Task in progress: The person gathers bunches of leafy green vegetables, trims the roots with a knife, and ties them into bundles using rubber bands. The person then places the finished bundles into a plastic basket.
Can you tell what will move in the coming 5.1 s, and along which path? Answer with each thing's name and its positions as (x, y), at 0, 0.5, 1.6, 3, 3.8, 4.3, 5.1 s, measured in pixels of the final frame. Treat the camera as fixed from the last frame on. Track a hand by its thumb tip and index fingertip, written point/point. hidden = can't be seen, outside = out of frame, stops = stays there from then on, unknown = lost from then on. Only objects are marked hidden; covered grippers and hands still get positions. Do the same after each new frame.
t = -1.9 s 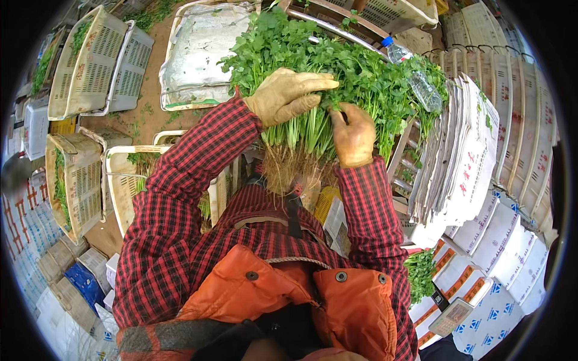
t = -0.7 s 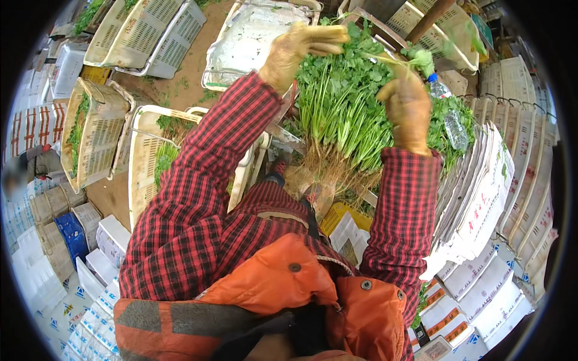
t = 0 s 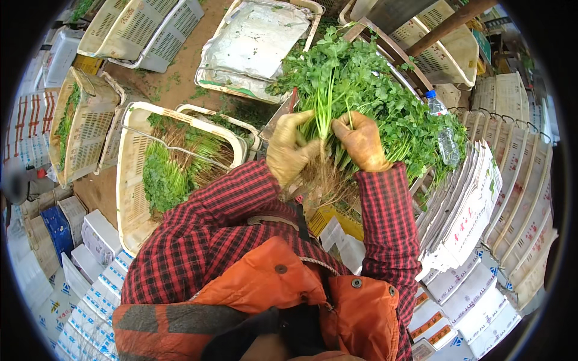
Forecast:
bunch of leafy greens with roots: (348, 104) (343, 116) (336, 110) (363, 132) (364, 131) (358, 133) (366, 135)
left hand: (319, 140)/(308, 114) (288, 125)/(292, 119) (329, 156)/(326, 140) (313, 165)/(327, 141) (323, 147)/(341, 122) (303, 121)/(302, 91) (326, 150)/(324, 117)
right hand: (335, 123)/(341, 132) (444, 49)/(416, 38) (348, 99)/(362, 66) (378, 146)/(387, 135) (369, 165)/(376, 157) (371, 175)/(373, 175) (336, 222)/(335, 212)

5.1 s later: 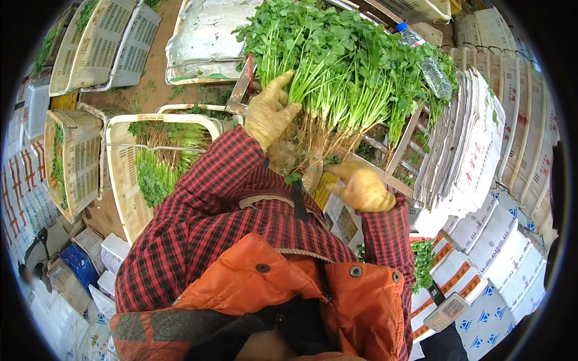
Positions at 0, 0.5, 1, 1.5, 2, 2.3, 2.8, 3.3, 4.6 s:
bunch of leafy greens with roots: (332, 77) (321, 68) (319, 67) (321, 68) (320, 57) (341, 72) (357, 71) (349, 71) (357, 75)
left hand: (298, 107)/(287, 74) (287, 100)/(293, 86) (282, 99)/(285, 86) (279, 104)/(279, 83) (351, 109)/(369, 102) (344, 94)/(355, 81) (342, 90)/(350, 84) (367, 89)/(383, 89) (351, 135)/(367, 131)
right hand: (330, 181)/(328, 170) (298, 109)/(298, 110) (315, 106)/(308, 110) (397, 89)/(385, 102) (345, 32)/(344, 48) unknown

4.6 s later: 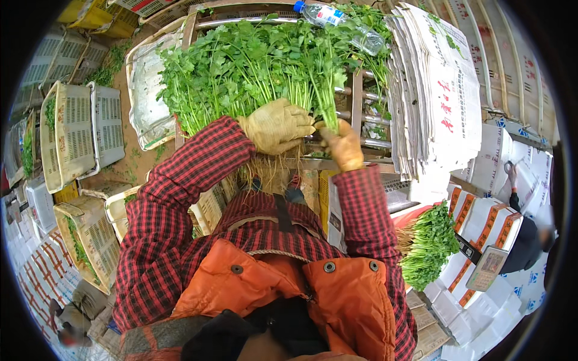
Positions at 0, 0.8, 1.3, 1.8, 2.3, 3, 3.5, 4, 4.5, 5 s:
bunch of leafy greens with roots: (262, 86) (234, 93) (235, 95) (248, 96) (249, 95) (235, 98) (232, 98) (231, 89) (236, 86) (247, 87)
left hand: (297, 141)/(311, 129) (261, 143)/(276, 126) (259, 146)/(272, 132) (244, 133)/(258, 116) (241, 129)/(252, 118) (241, 129)/(263, 114) (261, 137)/(274, 119) (283, 136)/(294, 125) (282, 137)/(293, 126) (274, 139)/(273, 132)
right hand: (320, 127)/(321, 125) (297, 34)/(305, 24) (301, 38)/(303, 41) (344, 70)/(354, 69) (314, 107)/(328, 94) (293, 121)/(298, 123) (313, 109)/(309, 110) (313, 60)/(310, 75) outside (335, 98)/(336, 91)

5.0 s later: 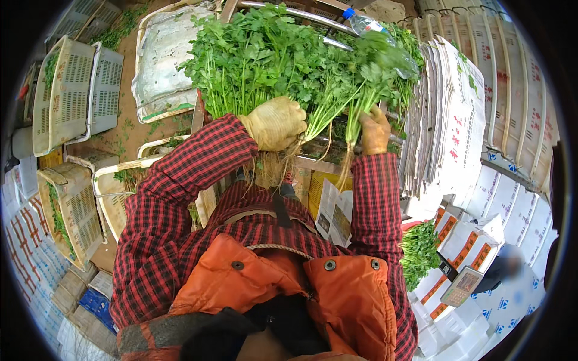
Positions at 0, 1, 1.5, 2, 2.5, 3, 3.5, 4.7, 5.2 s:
bunch of leafy greens with roots: (284, 79) (289, 88) (264, 88) (291, 105) (294, 125) (406, 292) (388, 279) (398, 290) (391, 276)
left hand: (293, 136)/(292, 128) outside (225, 97)/(190, 82) (270, 118)/(245, 92) (263, 146)/(264, 122) (395, 295)/(413, 282) (389, 277)/(403, 268) (398, 252)/(413, 242) (388, 249)/(401, 244)
right hand: (359, 108)/(360, 102) (344, 118)/(352, 110) (305, 107)/(309, 96) (306, 121)/(323, 104) (294, 162)/(309, 139) (385, 298)/(387, 292) (384, 282)/(382, 281) (414, 275)/(427, 274) (411, 261)/(420, 261)

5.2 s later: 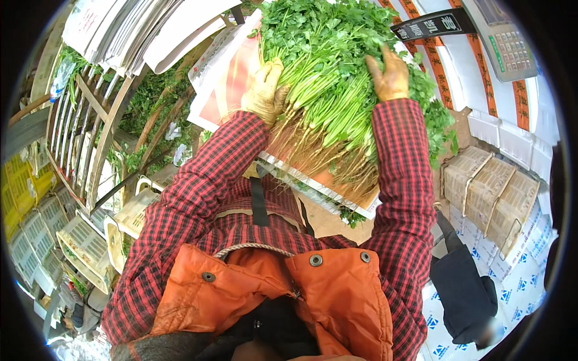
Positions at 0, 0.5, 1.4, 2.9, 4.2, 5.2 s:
bunch of leafy greens with roots: (370, 108) (381, 118) hidden hidden hidden hidden
bunch of leafy greens with roots: hidden hidden hidden (154, 258) (165, 267) (151, 309)
left hand: (286, 87)/(282, 62) (287, 86)/(284, 63) (215, 153)/(201, 137) (149, 253)/(147, 259) (160, 284)/(159, 284) (157, 326)/(154, 330)
right hand: (368, 59)/(384, 46) (376, 120)/(377, 118) (337, 81)/(324, 56) (142, 226)/(139, 224) (150, 241)/(144, 242) (147, 299)/(143, 296)

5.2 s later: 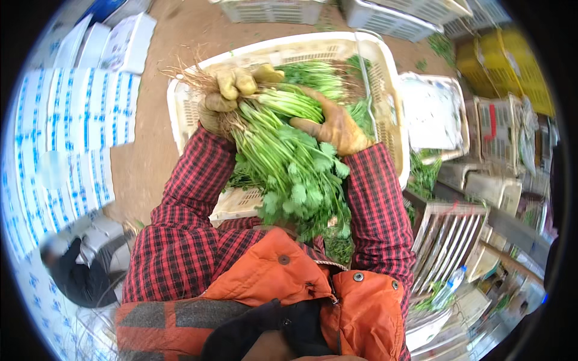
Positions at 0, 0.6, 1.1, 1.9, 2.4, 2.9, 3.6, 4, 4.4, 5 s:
bunch of leafy greens with roots: (280, 144) (501, 248) (473, 249) (443, 233) (440, 238) (444, 231) (450, 236) (453, 238) (452, 236) (447, 229)
left hand: (232, 110)/(229, 94) (528, 239)/(530, 237) (447, 262)/(449, 270) (447, 223)/(453, 202) (435, 215)/(440, 214) (440, 218)/(439, 197) (453, 219)/(463, 220) (448, 231)/(449, 230) (465, 222)/(474, 217) (458, 224)/(461, 224)
right hand: (295, 128)/(300, 88) (445, 258)/(442, 245) (464, 268)/(465, 255) (434, 258)/(433, 254) (437, 264)/(438, 263) (425, 236)/(426, 242) (439, 247)/(435, 246) (440, 234)/(433, 240) (446, 247)/(442, 248) (439, 238)/(438, 243)

